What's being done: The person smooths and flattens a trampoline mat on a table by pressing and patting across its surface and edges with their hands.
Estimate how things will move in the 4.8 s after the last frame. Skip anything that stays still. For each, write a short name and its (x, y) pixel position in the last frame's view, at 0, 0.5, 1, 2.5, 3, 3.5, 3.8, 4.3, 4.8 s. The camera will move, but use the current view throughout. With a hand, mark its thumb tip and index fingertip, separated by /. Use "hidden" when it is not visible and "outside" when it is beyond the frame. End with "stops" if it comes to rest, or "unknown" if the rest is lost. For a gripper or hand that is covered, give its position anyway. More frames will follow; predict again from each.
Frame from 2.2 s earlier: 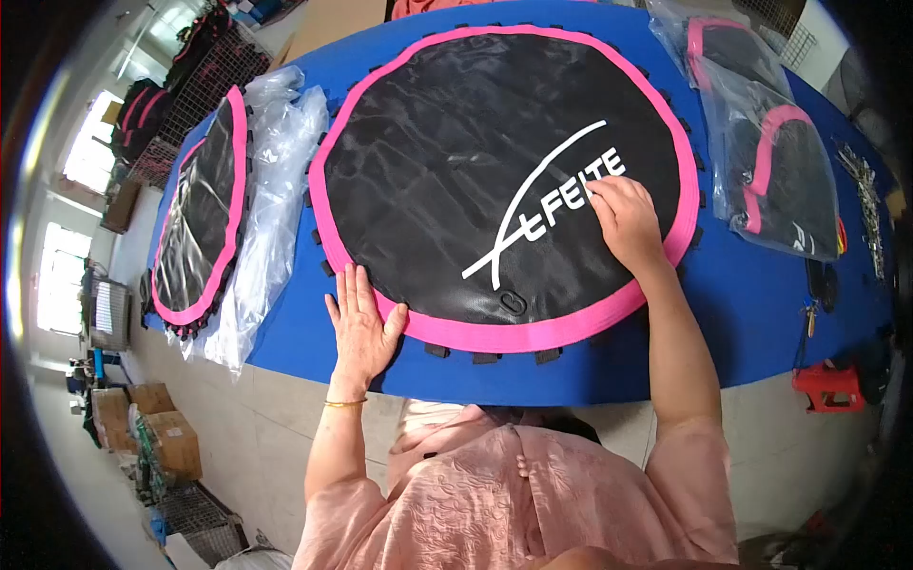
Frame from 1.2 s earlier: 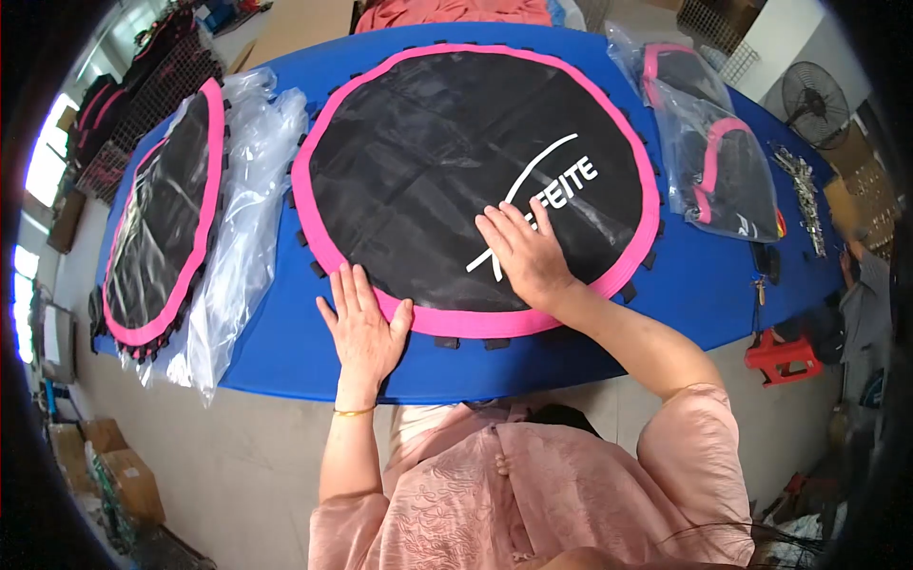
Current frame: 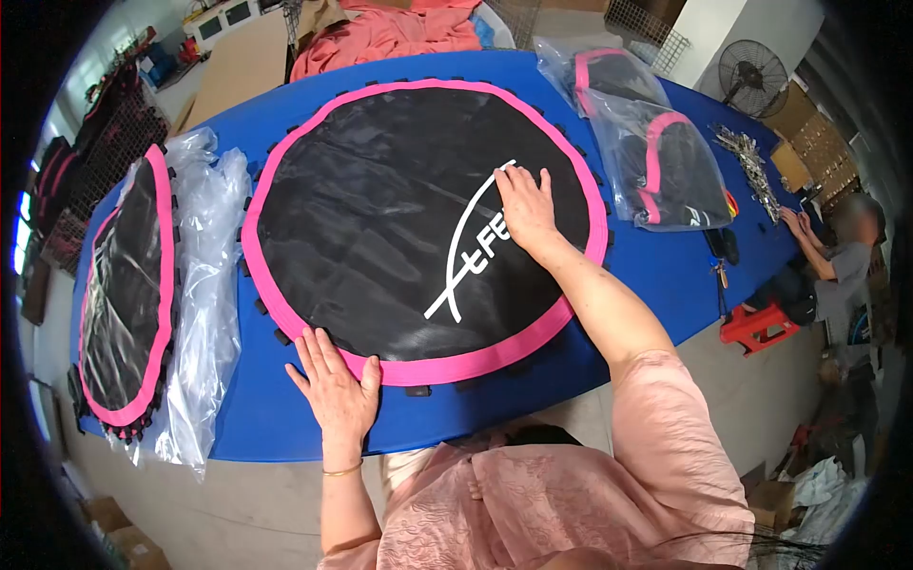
right hand: (510, 195)/(501, 171) (455, 171)/(447, 147) (365, 206)/(357, 182) (547, 207)/(544, 182) (471, 179)/(460, 150) (374, 193)/(366, 170) (336, 247)/(324, 219) (392, 197)/(385, 173) (491, 165)/(485, 143)

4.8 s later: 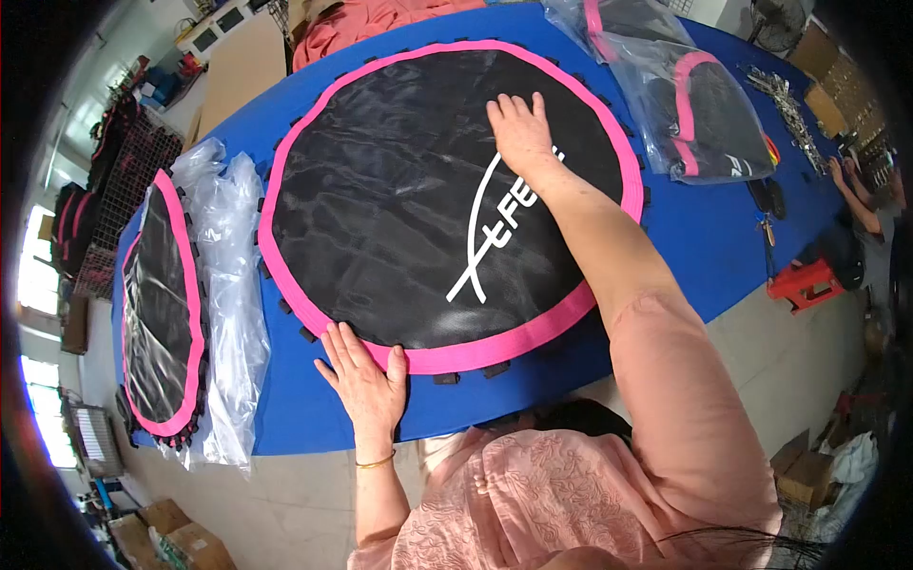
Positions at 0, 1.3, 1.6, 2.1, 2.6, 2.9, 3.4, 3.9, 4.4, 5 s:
right hand: (505, 127)/(495, 104) (593, 181)/(572, 151) (590, 166)/(568, 138) (470, 307)/(427, 305) (353, 262)/(318, 249) (305, 298)/(282, 278) (399, 167)/(384, 148) (489, 123)/(481, 103) (401, 155)/(394, 135) (326, 267)/(313, 244)

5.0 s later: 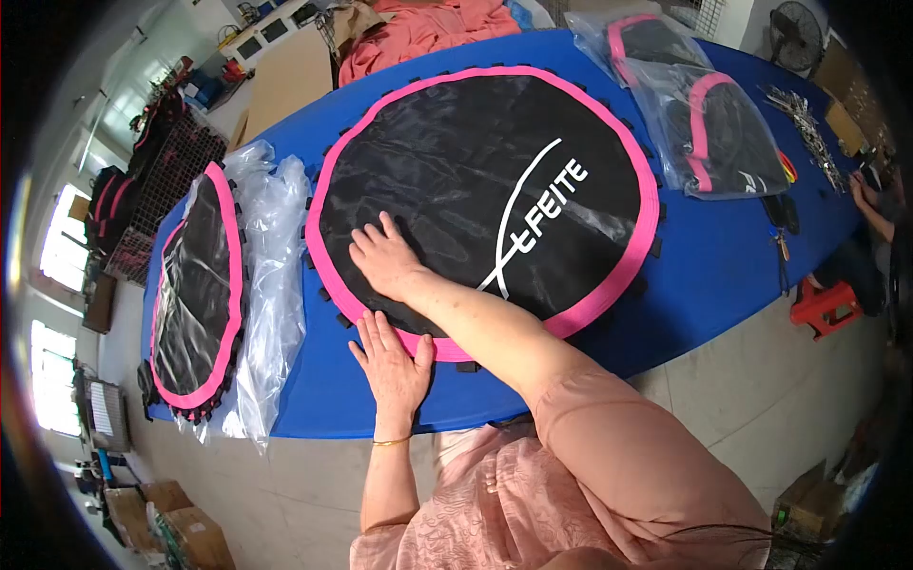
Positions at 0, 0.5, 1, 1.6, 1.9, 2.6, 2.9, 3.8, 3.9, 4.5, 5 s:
right hand: (366, 261)/(356, 241) (471, 157)/(464, 137) (484, 146)/(477, 128) (383, 263)/(367, 243) (358, 285)/(340, 263) (371, 214)/(366, 201) (457, 151)/(454, 143) (476, 155)/(465, 136) (462, 159)/(451, 141) (385, 225)/(373, 207) (377, 292)/(355, 273)

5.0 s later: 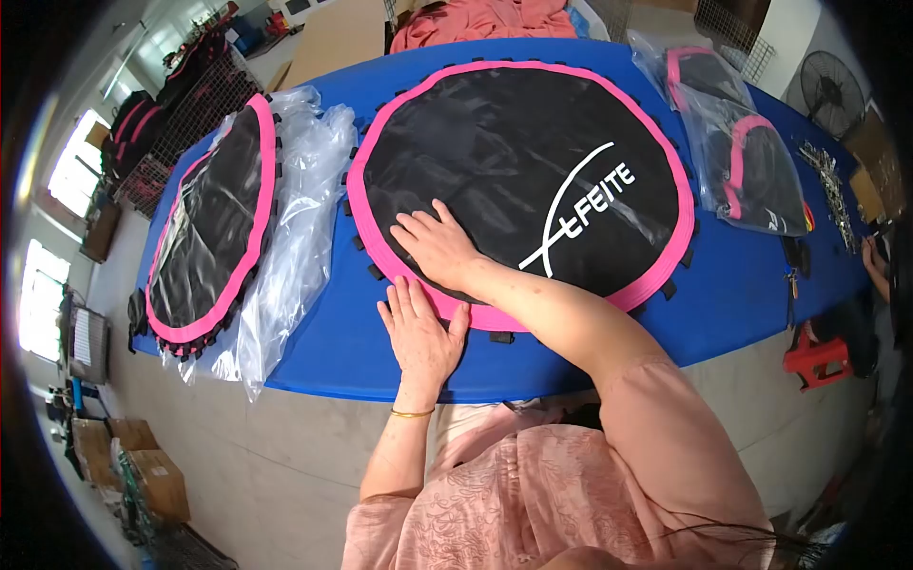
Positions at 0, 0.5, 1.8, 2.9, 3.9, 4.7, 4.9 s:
right hand: (416, 249)/(397, 226) (414, 252)/(391, 223) (412, 248)/(389, 225) (400, 248)/(380, 227) (482, 247)/(456, 224) (578, 249)/(557, 225) (530, 269)/(503, 242)

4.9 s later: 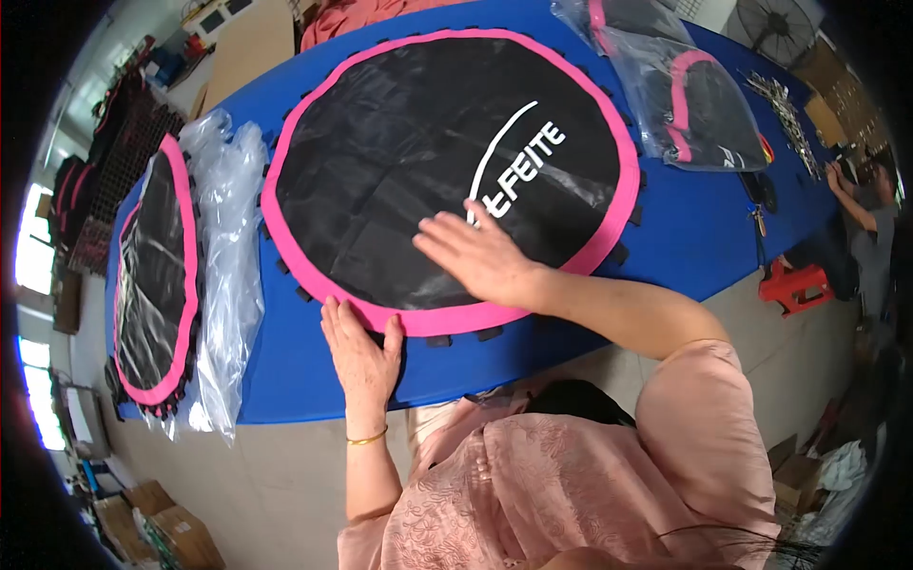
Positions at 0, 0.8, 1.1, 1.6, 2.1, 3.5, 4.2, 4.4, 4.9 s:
small black elastic loop: hidden hidden (554, 229) (573, 211) (564, 195) (527, 215) (467, 267) (460, 262) hidden
left hand: (392, 320)/(341, 299) (328, 294)/(306, 272) (550, 270)/(552, 231) (590, 250)/(576, 213) (589, 236)/(563, 197) (547, 250)/(527, 217) (493, 302)/(467, 270) (485, 295)/(462, 262) (400, 214)/(378, 194)
right hand: (457, 259)/(421, 237) (571, 184)/(556, 157) (559, 184)/(547, 159) (569, 168)/(561, 143) (573, 157)/(566, 136) stops

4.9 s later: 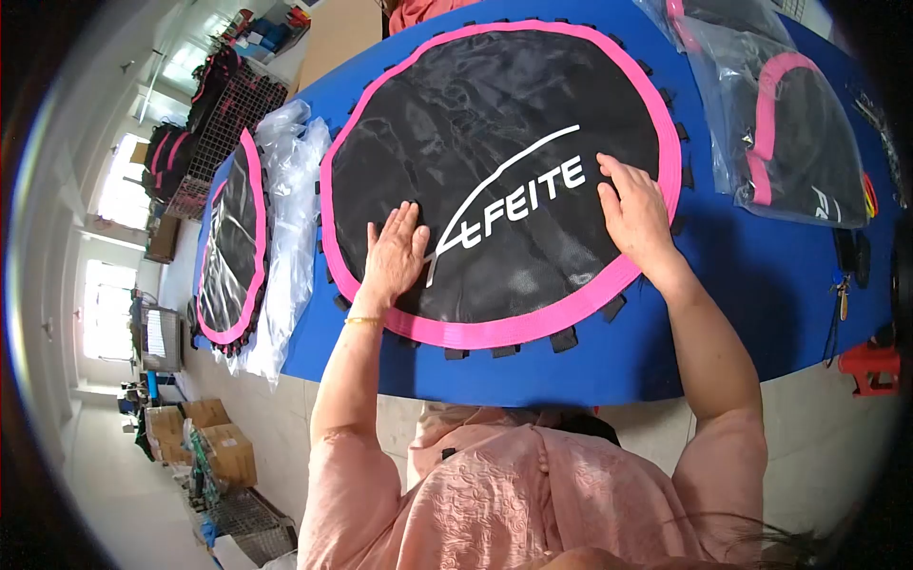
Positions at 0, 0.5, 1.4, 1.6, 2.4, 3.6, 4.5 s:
left hand: (424, 229)/(412, 204) (486, 158)/(470, 137) (409, 181)/(397, 166) (408, 204)/(397, 184) unknown

